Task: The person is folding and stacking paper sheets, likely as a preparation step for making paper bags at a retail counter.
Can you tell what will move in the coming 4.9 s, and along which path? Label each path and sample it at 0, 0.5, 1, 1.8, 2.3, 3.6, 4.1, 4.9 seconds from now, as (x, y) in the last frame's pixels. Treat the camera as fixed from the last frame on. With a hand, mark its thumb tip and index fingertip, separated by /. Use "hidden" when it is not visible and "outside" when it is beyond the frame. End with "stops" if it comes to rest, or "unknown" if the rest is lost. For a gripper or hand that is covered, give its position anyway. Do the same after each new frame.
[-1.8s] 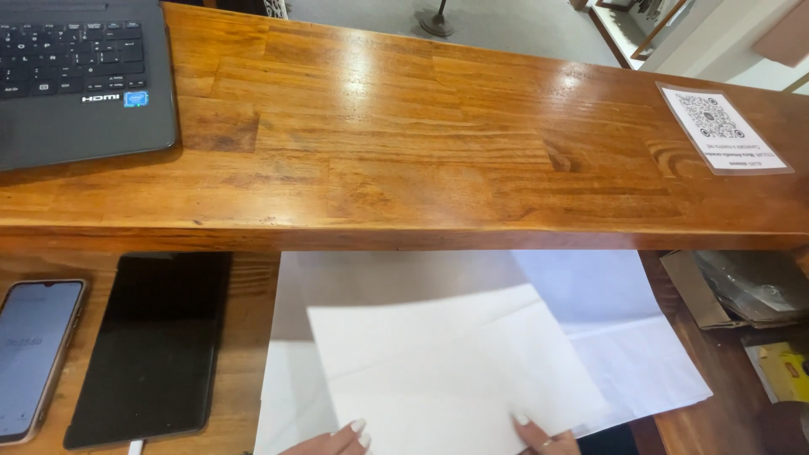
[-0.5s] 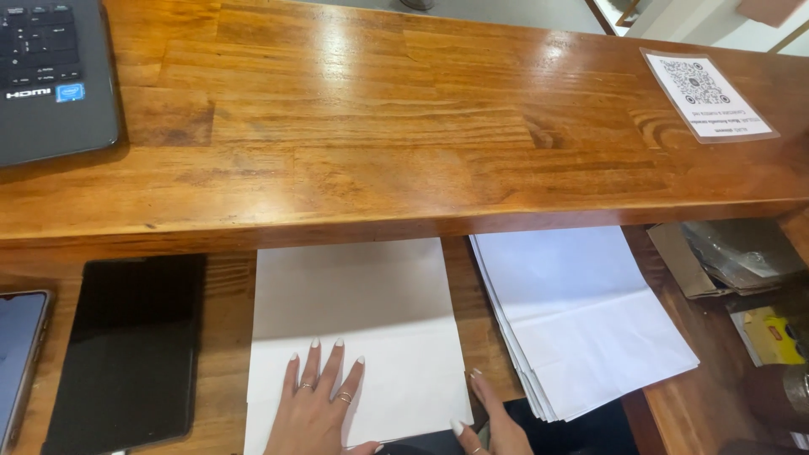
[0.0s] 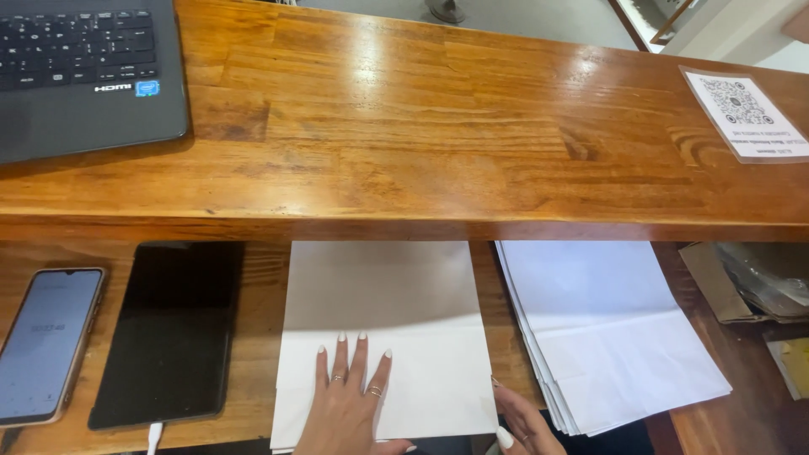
white folded paper bag: (383, 339) (384, 328) (386, 333) (590, 329) (616, 336) (464, 345) (382, 353) (380, 341)
left hand: (410, 447)/(388, 354) (388, 416)/(386, 370) (398, 404)/(409, 379) (349, 411)/(335, 347) (367, 436)/(376, 380) (378, 338)/(371, 309) (296, 319)/(277, 294) (304, 318)/(281, 284)
right hand: (499, 436)/(497, 391) (534, 416)/(518, 365) (434, 393)/(448, 361) (643, 391)/(638, 372) (715, 381)/(731, 379) (579, 389)/(585, 361) (463, 434)/(458, 412) (477, 431)/(493, 420)

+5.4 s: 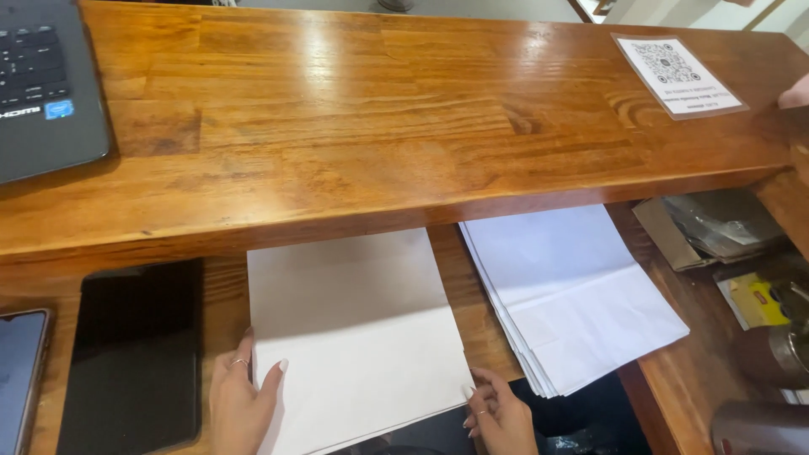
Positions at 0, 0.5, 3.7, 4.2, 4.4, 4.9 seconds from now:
white folded paper bag: (571, 291) (589, 282) (354, 329) (359, 319) stops
white folded paper bag: hidden hidden (574, 295) (568, 291) (567, 291) (597, 301)
left hand: (279, 363)/(248, 329) (285, 363)/(267, 327) (282, 342)/(245, 324) (364, 372)/(359, 347) (392, 379)/(386, 361) (399, 412)/(399, 363)
right hand: (469, 392)/(473, 371) (586, 390)/(573, 414) unknown

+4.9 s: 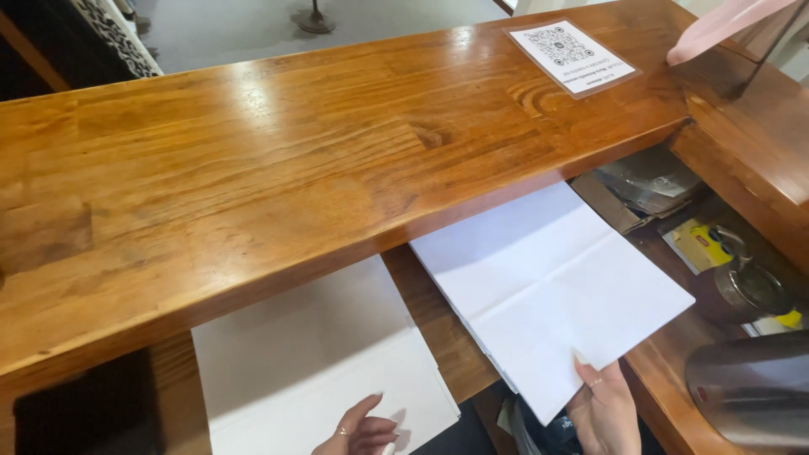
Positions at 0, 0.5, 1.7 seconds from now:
white folded paper bag: (550, 288) (349, 364) (325, 375)
left hand: (383, 450)/(376, 398) (277, 412)/(240, 367) (261, 418)/(200, 393)
right hand: (578, 357)/(592, 323) (429, 423)/(425, 377) (574, 362)/(562, 372)

